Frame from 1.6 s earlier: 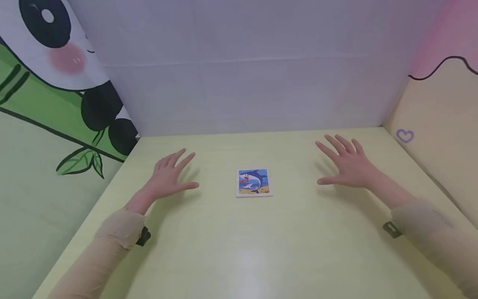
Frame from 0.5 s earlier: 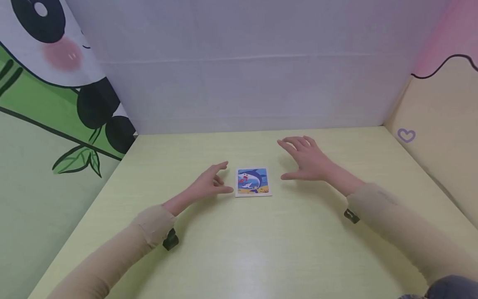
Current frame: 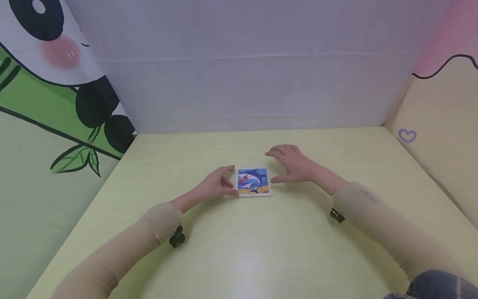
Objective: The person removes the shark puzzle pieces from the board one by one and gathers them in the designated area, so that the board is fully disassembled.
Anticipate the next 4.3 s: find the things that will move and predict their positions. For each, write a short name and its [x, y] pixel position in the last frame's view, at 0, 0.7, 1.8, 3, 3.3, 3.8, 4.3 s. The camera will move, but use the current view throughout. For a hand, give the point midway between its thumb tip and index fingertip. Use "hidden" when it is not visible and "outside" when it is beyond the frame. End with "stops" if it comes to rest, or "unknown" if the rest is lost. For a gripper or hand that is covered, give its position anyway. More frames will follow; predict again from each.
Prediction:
right hand: [261, 167] [255, 174] stops

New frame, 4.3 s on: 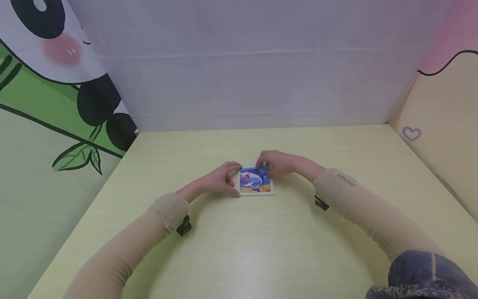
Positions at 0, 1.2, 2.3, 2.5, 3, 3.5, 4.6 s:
light blue corner puzzle piece: [264, 169] [289, 157] [326, 161] stops
right hand: [255, 172] [282, 156] [318, 159] stops

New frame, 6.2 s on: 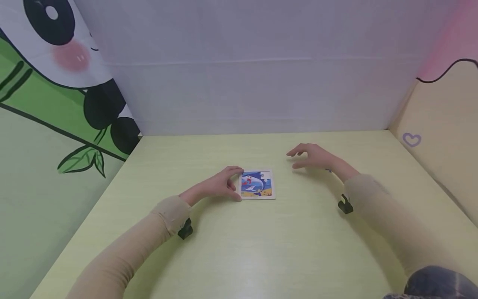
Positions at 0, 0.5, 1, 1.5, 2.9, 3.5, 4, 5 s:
dark blue edge puzzle piece: [255, 174] [255, 174] [255, 174] [256, 175] [256, 171] [276, 161] [292, 161] [308, 166]
right hand: [283, 160] [265, 164] [256, 171] [252, 176] [252, 172] [272, 162] [288, 162] [304, 166]

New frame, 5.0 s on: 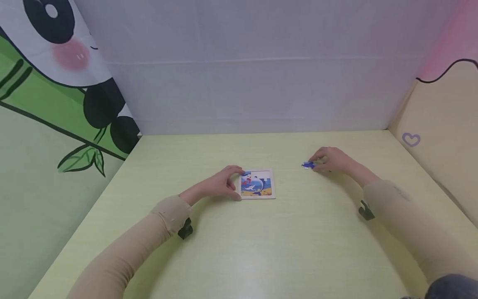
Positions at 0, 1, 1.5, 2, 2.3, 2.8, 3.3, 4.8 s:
right hand: [304, 165] [305, 166] [305, 166] [295, 162] [282, 162] [257, 167] [246, 177] [242, 174]

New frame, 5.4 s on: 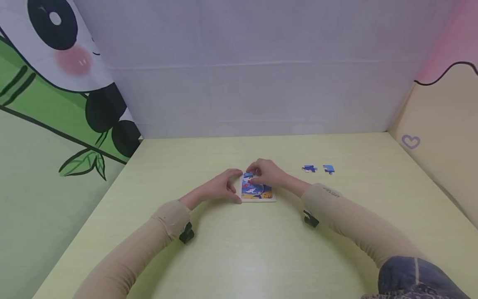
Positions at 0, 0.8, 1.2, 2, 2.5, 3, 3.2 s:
blue and white corner puzzle piece: [248, 176] [264, 167] [276, 164] [287, 168] [291, 169] [290, 169] hidden
right hand: [242, 176] [257, 166] [269, 163] [281, 168] stops

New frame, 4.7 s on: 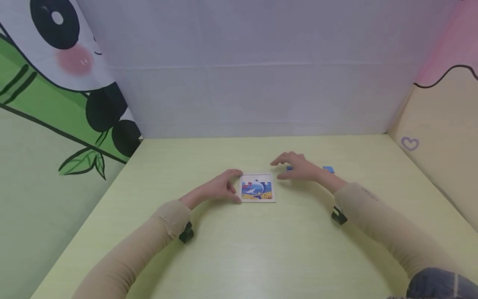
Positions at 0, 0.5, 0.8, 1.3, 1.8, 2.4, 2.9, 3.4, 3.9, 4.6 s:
shark body puzzle piece: [267, 186] [267, 186] [267, 186] [266, 187] [266, 186] [265, 186] [265, 186] [276, 181] [291, 186] [312, 188]
right hand: [267, 171] [258, 182] [257, 185] [256, 185] [255, 187] [256, 188] [258, 186] [268, 181] [284, 187] [305, 188]

